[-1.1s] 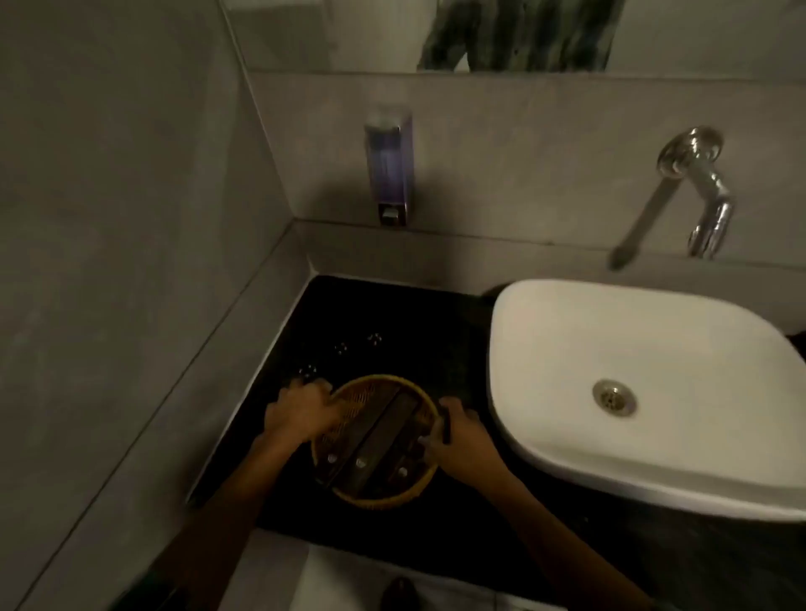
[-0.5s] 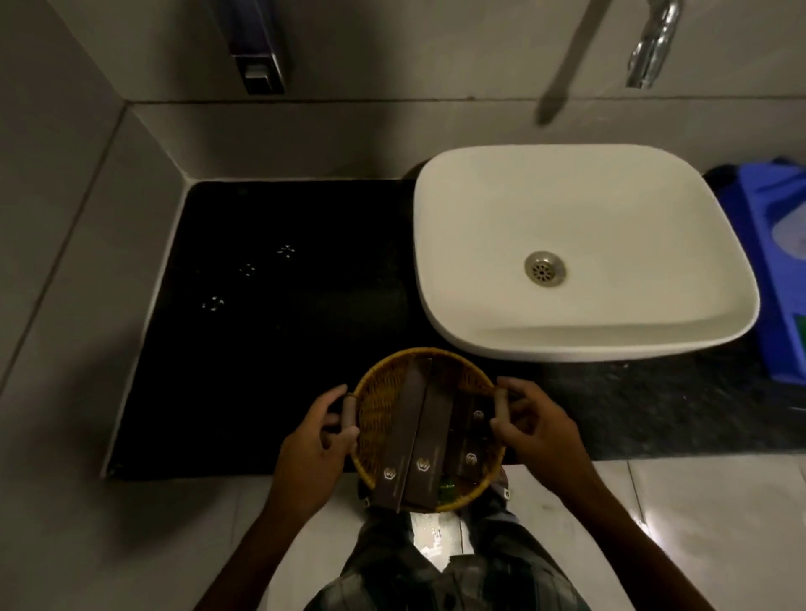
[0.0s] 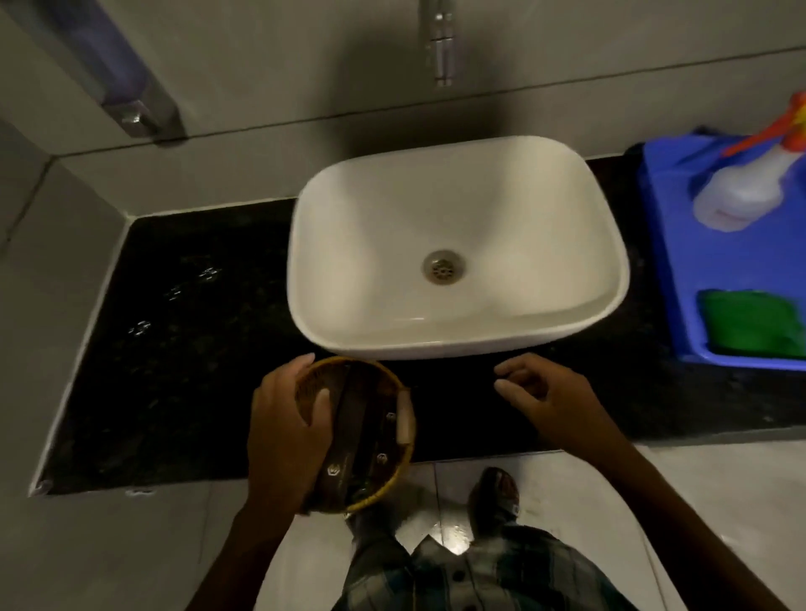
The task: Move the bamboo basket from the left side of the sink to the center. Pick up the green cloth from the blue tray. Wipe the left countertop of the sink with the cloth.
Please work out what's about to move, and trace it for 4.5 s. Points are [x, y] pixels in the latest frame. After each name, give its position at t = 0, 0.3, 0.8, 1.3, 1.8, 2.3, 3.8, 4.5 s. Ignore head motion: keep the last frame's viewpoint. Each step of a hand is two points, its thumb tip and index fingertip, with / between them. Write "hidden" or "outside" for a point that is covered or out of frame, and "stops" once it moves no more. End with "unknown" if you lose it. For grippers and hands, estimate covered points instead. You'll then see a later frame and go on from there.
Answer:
folded green cloth: [752, 322] [752, 322] [738, 324] [703, 319] [257, 423] [116, 418] [196, 344] [224, 336]
left hand: [341, 383]/[327, 351] [668, 339]/[683, 316] [745, 345]/[731, 292] [703, 295]/[669, 256] [211, 427]/[184, 403] [89, 435]/[78, 411] [92, 406]/[88, 388] [93, 408]/[87, 388]
right hand: [513, 382]/[512, 369] [777, 324]/[793, 316] [754, 321]/[795, 305] [758, 293]/[753, 287] [253, 409]/[243, 364] [102, 426]/[108, 391] [149, 375]/[156, 345] [180, 358]/[199, 327]

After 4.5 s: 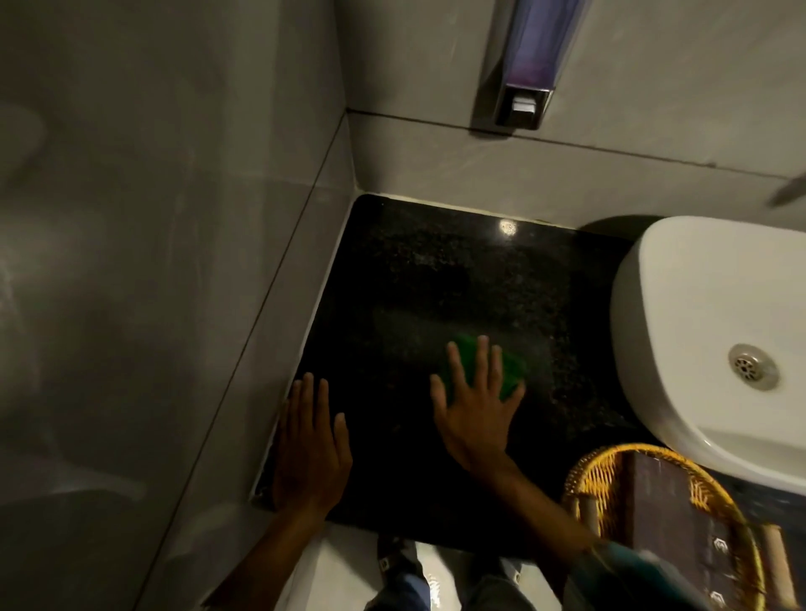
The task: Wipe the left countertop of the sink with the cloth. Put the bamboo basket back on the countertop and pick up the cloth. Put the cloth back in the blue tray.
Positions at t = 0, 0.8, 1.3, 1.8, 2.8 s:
round bamboo basket with brown items: [665, 535] [665, 535] [620, 523] [428, 443] outside
folded green cloth: [485, 369] [466, 290] [466, 290] [466, 290] outside
left hand: [340, 415]/[320, 384] [381, 419]/[373, 386] [541, 484]/[529, 434] [358, 422]/[348, 385] outside
right hand: [437, 381]/[454, 348] [674, 458]/[673, 460] [703, 535]/[708, 513] [501, 423]/[516, 408] outside

